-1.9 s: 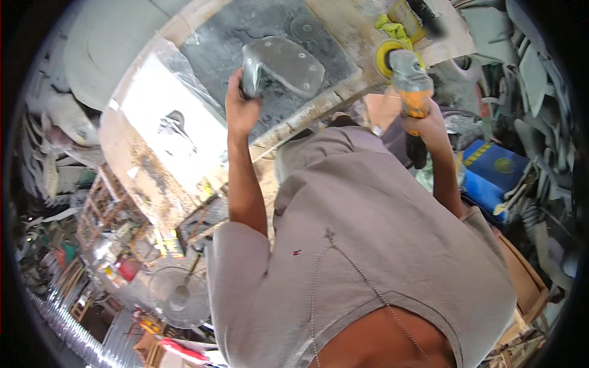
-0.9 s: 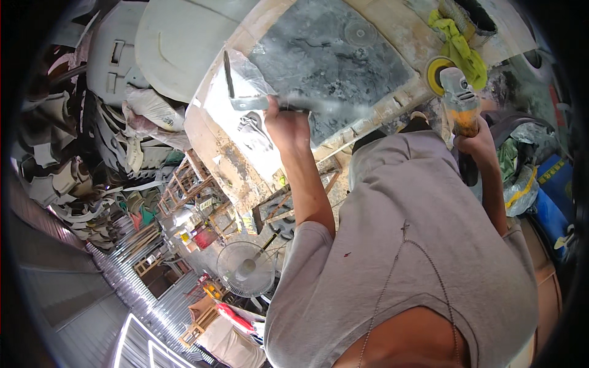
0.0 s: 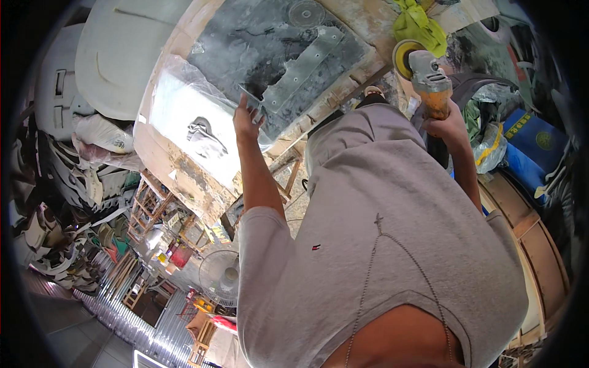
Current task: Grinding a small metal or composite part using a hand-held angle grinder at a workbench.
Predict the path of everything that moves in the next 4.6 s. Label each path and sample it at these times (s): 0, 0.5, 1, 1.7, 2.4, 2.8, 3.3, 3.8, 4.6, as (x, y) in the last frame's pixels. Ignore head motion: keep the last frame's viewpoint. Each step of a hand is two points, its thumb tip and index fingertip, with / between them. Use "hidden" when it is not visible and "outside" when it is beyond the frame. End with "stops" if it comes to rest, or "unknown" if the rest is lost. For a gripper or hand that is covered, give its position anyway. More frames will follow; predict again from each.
orange angle grinder with yellow disc: (432, 87) (429, 97) (397, 93) (387, 93) (386, 92) (387, 91) (383, 92) (384, 92) (389, 90)
grey bent metal bracket with holes: (296, 74) (301, 74) (293, 79) (322, 68) (320, 68) (322, 69) (322, 68) (313, 68) (307, 87)
left hand: (243, 98)/(246, 100) (254, 88)/(255, 88) (255, 53)/(258, 63) (302, 35)/(276, 53) (299, 37)/(278, 56) (306, 37)/(280, 56) (300, 35)/(282, 56) (277, 41)/(275, 58) (281, 68)/(271, 79)
right hand: (427, 123)/(425, 102) (424, 134)/(424, 112) (404, 139)/(399, 109) (393, 132)/(389, 98) (394, 128)/(391, 96) (393, 127)/(392, 95) (390, 127)/(388, 94) (392, 133)/(387, 99) (397, 129)/(392, 100)

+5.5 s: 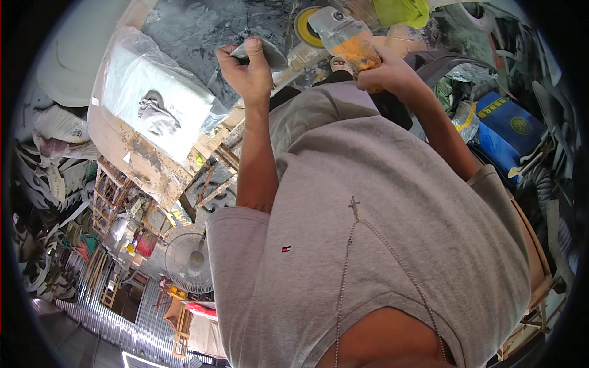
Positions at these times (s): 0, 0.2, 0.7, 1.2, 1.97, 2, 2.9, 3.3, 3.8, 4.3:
orange angle grinder with yellow disc: (348, 42) (343, 45) (339, 46) (343, 44) (342, 42) (341, 41) (351, 69) (347, 59) stops
grey bent metal bracket with holes: (275, 55) (276, 53) (276, 53) (274, 54) (281, 54) (280, 55) (289, 63) stops
left hand: (253, 37)/(242, 48) (255, 35)/(240, 47) (250, 35)/(241, 48) (248, 37)/(239, 49) (270, 38)/(250, 49) (270, 38)/(250, 50) (271, 69)/(263, 70) stops
right hand: (359, 82)/(354, 65) (357, 83)/(351, 65) (356, 86)/(347, 61) (356, 83)/(348, 59) (357, 78)/(351, 60) (357, 78)/(350, 58) (368, 99)/(358, 81) (362, 92)/(355, 75) stops

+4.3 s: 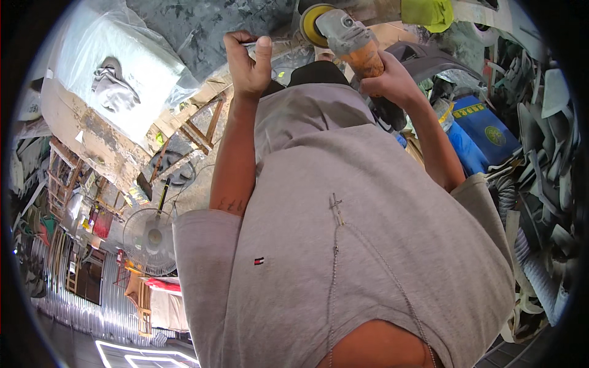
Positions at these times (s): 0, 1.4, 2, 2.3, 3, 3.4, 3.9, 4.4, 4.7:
orange angle grinder with yellow disc: (354, 46) (342, 50) (332, 58) (330, 59) (354, 31) (359, 49) (334, 51) (332, 49) (337, 47)
grey bent metal bracket with holes: (288, 40) (285, 38) (282, 40) (280, 40) (293, 35) (290, 27) (284, 35) stops
left hand: (267, 39)/(252, 39) (269, 37)/(252, 35) (271, 38)/(252, 37) (268, 37)/(250, 38) (274, 38)/(250, 37) (257, 45)/(240, 43) (258, 50)/(239, 46) (263, 50)/(244, 46) (266, 50)/(244, 46)
right hand: (363, 86)/(357, 65) (351, 80)/(353, 52) (348, 79)/(350, 54) (350, 82)/(352, 57) (351, 72)/(351, 50) (357, 89)/(357, 64) (343, 78)/(349, 55) (342, 74)/(350, 52) (346, 74)/(352, 51)

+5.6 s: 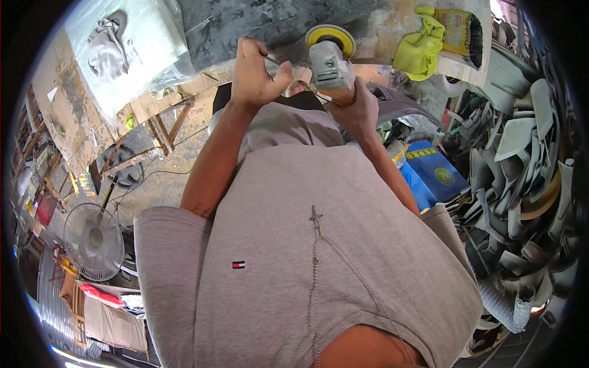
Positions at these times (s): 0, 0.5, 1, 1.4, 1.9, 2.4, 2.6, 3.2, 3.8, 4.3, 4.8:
orange angle grinder with yellow disc: (333, 74) (336, 80) (338, 80) (344, 83) (338, 74) (354, 93) (349, 86) (351, 77) (348, 75) (348, 77) (375, 102)
grey bent metal bracket with holes: (296, 50) (301, 46) (304, 45) (307, 43) (303, 46) (305, 42) (304, 44) (302, 47) (300, 45) (303, 44) (302, 40)
left hand: (289, 66)/(264, 50) (289, 66)/(264, 50) (293, 69)/(267, 52) (291, 68)/(268, 51) (295, 71)/(273, 54) (288, 65)/(264, 51) (286, 66)/(263, 53) (286, 67)/(264, 54) (288, 67)/(266, 54) (291, 67)/(269, 54) (315, 84)/(300, 62)
right hand: (334, 102)/(346, 85) (335, 105)/(348, 88) (338, 106)/(352, 89) (340, 107)/(355, 93) (337, 101)/(352, 83) (352, 124)/(352, 102) (351, 123)/(346, 101) (349, 116)/(344, 96) (345, 115)/(340, 95) (346, 115)/(341, 93) (367, 139)/(367, 117)

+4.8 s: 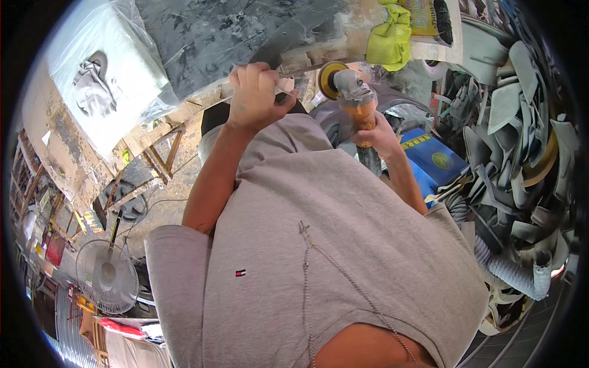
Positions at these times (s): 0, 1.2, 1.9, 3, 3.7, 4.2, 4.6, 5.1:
orange angle grinder with yellow disc: (357, 100) (317, 68) (357, 77) (369, 41) (366, 51) (377, 50) (375, 48) (377, 67)
grey bent metal bracket with holes: (274, 53) (272, 62) (251, 60) (304, 41) (319, 47) (323, 46) (319, 47) (209, 64)
left hand: (294, 94)/(276, 75) (278, 81)/(244, 69) (255, 51)/(205, 49) outside outside outside outside outside/(145, 18)
right hand: (355, 138)/(351, 116) (315, 97)/(327, 80) (348, 109)/(353, 85) (363, 86)/(357, 59) (359, 93)/(352, 69) (366, 90)/(357, 69) (365, 91)/(356, 68) (373, 106)/(365, 89)

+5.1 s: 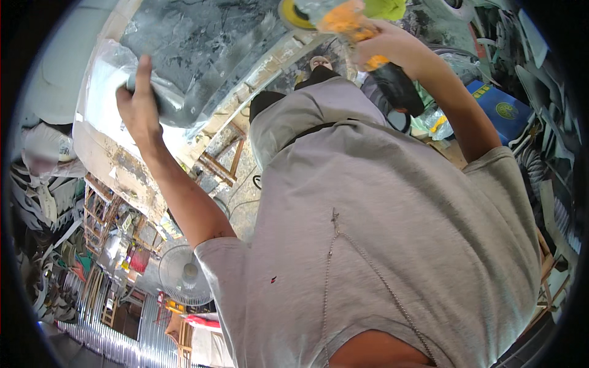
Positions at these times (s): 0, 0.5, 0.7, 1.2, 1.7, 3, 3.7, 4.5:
orange angle grinder with yellow disc: (342, 18) (348, 53) (331, 63) (318, 64) (317, 58) (304, 42) (309, 42) (309, 40)
grey bent metal bracket with holes: (202, 85) (227, 79) (246, 64) (245, 59) (242, 62) (239, 69) stops
left hand: (146, 59)/(141, 77) (203, 86)/(186, 93) (252, 91)/(226, 90) (251, 91)/(228, 91) (240, 90)/(219, 91) (235, 90)/(217, 88) (237, 88)/(216, 84) (235, 88)/(216, 83)
right hand: (357, 57)/(347, 45) (355, 95)/(350, 75) (336, 101)/(330, 82) (319, 101)/(316, 86) (315, 90)/(316, 71) (304, 74)/(303, 57) (309, 72)/(308, 58) (310, 71)/(309, 53)

